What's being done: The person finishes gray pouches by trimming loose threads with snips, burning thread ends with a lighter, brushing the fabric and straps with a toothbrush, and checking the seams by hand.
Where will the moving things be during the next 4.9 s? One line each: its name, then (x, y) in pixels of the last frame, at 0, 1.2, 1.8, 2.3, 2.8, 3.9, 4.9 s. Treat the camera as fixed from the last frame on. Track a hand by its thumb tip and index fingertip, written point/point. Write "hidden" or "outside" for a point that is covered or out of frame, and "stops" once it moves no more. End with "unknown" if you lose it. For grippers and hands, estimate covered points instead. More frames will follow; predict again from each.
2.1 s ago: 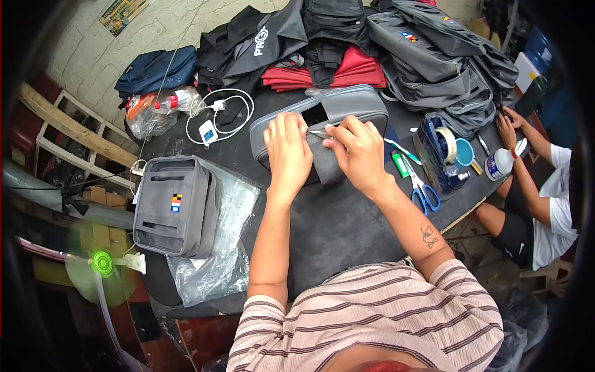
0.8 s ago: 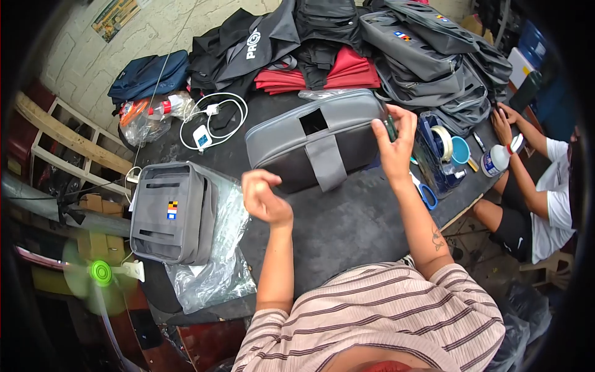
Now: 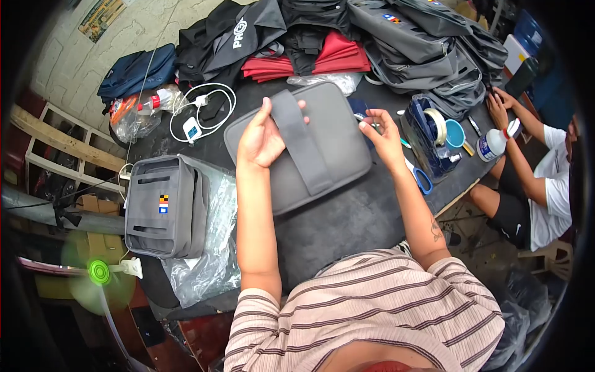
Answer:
gray pouch with clear front and flag patch: (299, 147) (285, 149) (285, 149) (288, 147) (284, 149) (281, 150) (288, 129)
small green thread snips: (374, 125) (376, 157) (380, 164) stops
green lighter: (383, 146) (383, 146) (383, 146) (385, 139) (316, 172) (327, 171) (377, 147)
left hand: (263, 98)/(293, 99) (251, 128)/(258, 128) (279, 155)/(252, 136) (283, 157)/(297, 156) (269, 164)/(292, 154) (272, 160)/(274, 155) (274, 122)/(298, 116)
right hand: (360, 125)/(366, 113) (376, 164)/(380, 151) (390, 147)/(393, 143) (383, 145)/(392, 138) (312, 181)/(324, 168) (318, 174)/(330, 163) (316, 166)/(320, 154)

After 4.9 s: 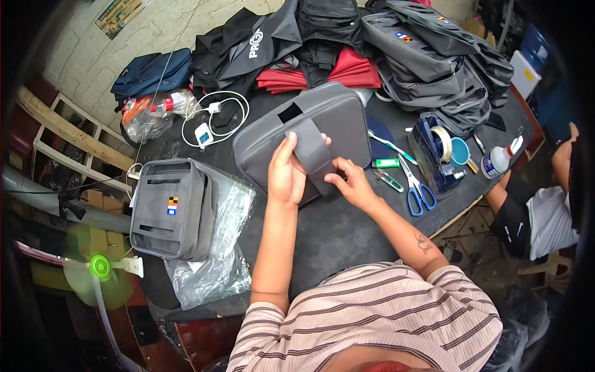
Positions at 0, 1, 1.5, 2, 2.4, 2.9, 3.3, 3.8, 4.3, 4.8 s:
gray pouch with clear front and flag patch: (302, 141) (289, 132) (290, 160) (290, 147) (283, 145) (149, 195) (159, 201) stops
gray pouch with clear front and flag patch: (434, 28) (434, 28) (434, 28) (434, 28) (434, 28) (434, 28) (434, 28) (434, 28) (424, 1) (318, 140)
left hand: (289, 134)/(313, 130) (238, 111)/(245, 117) (290, 158)/(273, 135) (281, 132)/(280, 113) (270, 126)/(265, 106) (110, 181)/(106, 171) (133, 197)/(122, 182) (269, 181)/(260, 156) (329, 203)/(321, 182) (292, 145)/(289, 132)
right hand: (326, 179)/(330, 167) (386, 160)/(392, 144) (321, 213)/(313, 191) (348, 200)/(346, 193) (349, 199)/(348, 193) (349, 198)/(347, 192) (352, 200)/(349, 194) (412, 48)/(413, 38) (440, 9)/(446, 8) (315, 191)/(313, 172)

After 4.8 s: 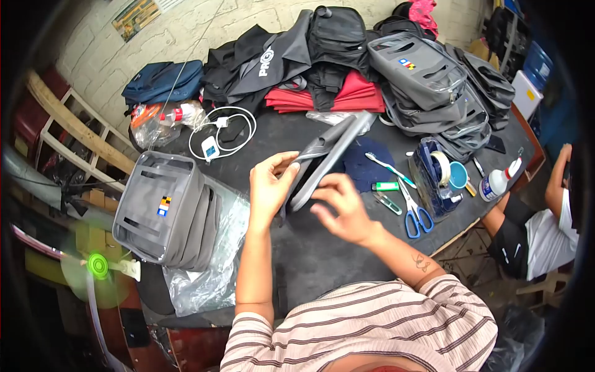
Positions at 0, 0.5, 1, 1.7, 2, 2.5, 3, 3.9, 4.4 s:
gray pouch with clear front and flag patch: (321, 163) (301, 180) (302, 188) (295, 188) (292, 190) (292, 189) (303, 183) (294, 163) (296, 189)
left hand: (296, 166)/(294, 154) (241, 135)/(238, 138) (244, 128)/(240, 132) (292, 178)/(301, 164) (306, 183)/(312, 169) (304, 170)/(304, 168) (282, 282)/(279, 258) (240, 193)/(250, 191) (306, 171)/(314, 159)
right hand: (316, 211)/(314, 193) (353, 220)/(345, 213) (355, 249)/(353, 245) (353, 246)/(353, 241) (350, 243)/(346, 238) (346, 246)/(347, 241) (351, 218)/(344, 211) (345, 133)/(343, 125) (232, 253)/(220, 224)

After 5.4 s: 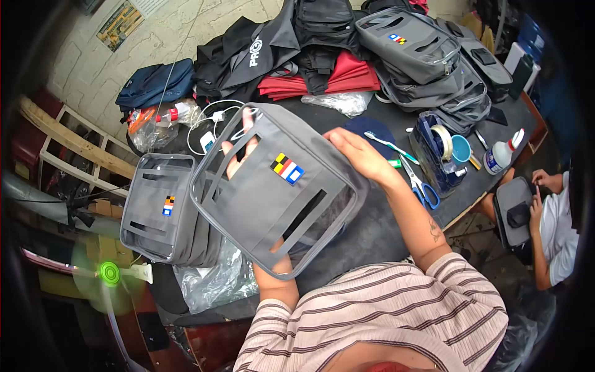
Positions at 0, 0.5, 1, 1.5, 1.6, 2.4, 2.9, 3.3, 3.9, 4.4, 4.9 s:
gray pouch with clear front and flag patch: (279, 191) (297, 184) (289, 183) (274, 166) (286, 156) (316, 152) (316, 150) stops
white and teal toothbrush: (392, 146) (392, 146) (392, 146) (392, 146) (392, 146) (392, 146) (392, 146) (392, 146) (387, 147) (385, 148) (359, 167)
left hand: (246, 204)/(269, 185) (286, 164)/(322, 145) (277, 165)/(310, 148) (257, 148)/(271, 119) (280, 147)/(294, 126) (274, 190)/(275, 179) (265, 189)/(274, 180) (276, 174)/(291, 168) (303, 177)/(303, 161) (301, 181)/(302, 170) (316, 194)/(309, 170)
right hand: (331, 137)/(328, 141) (337, 134)/(330, 132) (345, 186)/(326, 143) (365, 165)/(340, 188) (338, 176)/(324, 175) (378, 157)/(371, 147) (379, 154)/(369, 147) (371, 148)/(365, 145) (379, 141)/(369, 139) (394, 158)/(398, 148) (398, 182)/(384, 170)

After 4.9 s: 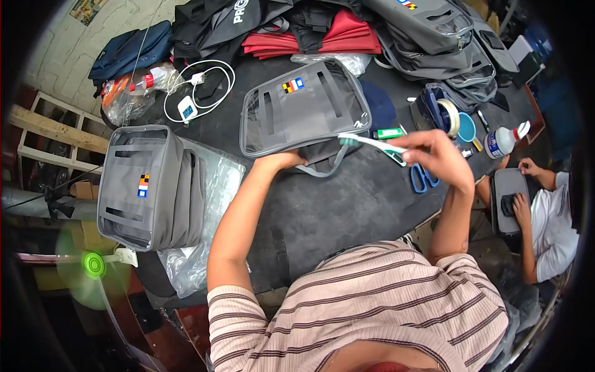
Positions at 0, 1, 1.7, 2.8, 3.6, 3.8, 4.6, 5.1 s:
gray pouch with clear front and flag patch: (304, 111) (306, 114) (306, 115) (308, 118) (307, 116) (308, 117) (292, 112) (283, 116)
small green thread snips: (394, 156) (394, 156) (394, 156) (339, 168) (327, 168) (327, 167) (391, 189) (391, 189)
white and teal toothbrush: (379, 145) (338, 160) (388, 141) (411, 121) stops
left hand: (307, 163)/(300, 136) (308, 168)/(302, 145) (308, 166)/(302, 142) (313, 154)/(313, 146) (313, 157)/(312, 150) (313, 156)/(312, 149) (325, 165)/(317, 173) (331, 164)/(324, 163)
right hand: (406, 158)/(392, 144) (353, 168)/(340, 161) (412, 152)/(398, 143) (339, 175)/(350, 169) (330, 172)/(338, 167) (329, 171)/(338, 166) (348, 119)/(336, 102) (322, 55)/(321, 53)

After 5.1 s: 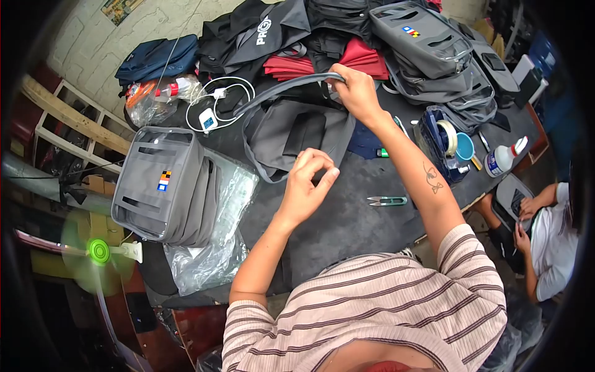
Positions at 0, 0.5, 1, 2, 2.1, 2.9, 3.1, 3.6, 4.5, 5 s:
gray pouch with clear front and flag patch: (297, 130) (312, 136) (315, 173) (276, 177) (275, 187) (298, 189) (297, 196) (294, 154) (328, 143) (329, 149)
left hand: (336, 171)/(330, 170) (351, 196)/(350, 177) (343, 163)/(345, 133) (259, 203)/(287, 188) (262, 192)/(289, 178) (278, 175)/(298, 159) (272, 172)/(291, 156) (279, 151)/(293, 135) (234, 156)/(268, 138) (247, 154)/(260, 145)
right hand: (333, 78)/(332, 77) (351, 71)/(346, 72) (312, 132)/(289, 95) (370, 147)/(331, 121) (352, 168)/(337, 123) (345, 157)/(342, 143) (348, 159)/(354, 151) (359, 158)/(326, 180) (403, 131)/(380, 123) (395, 119)/(383, 115)

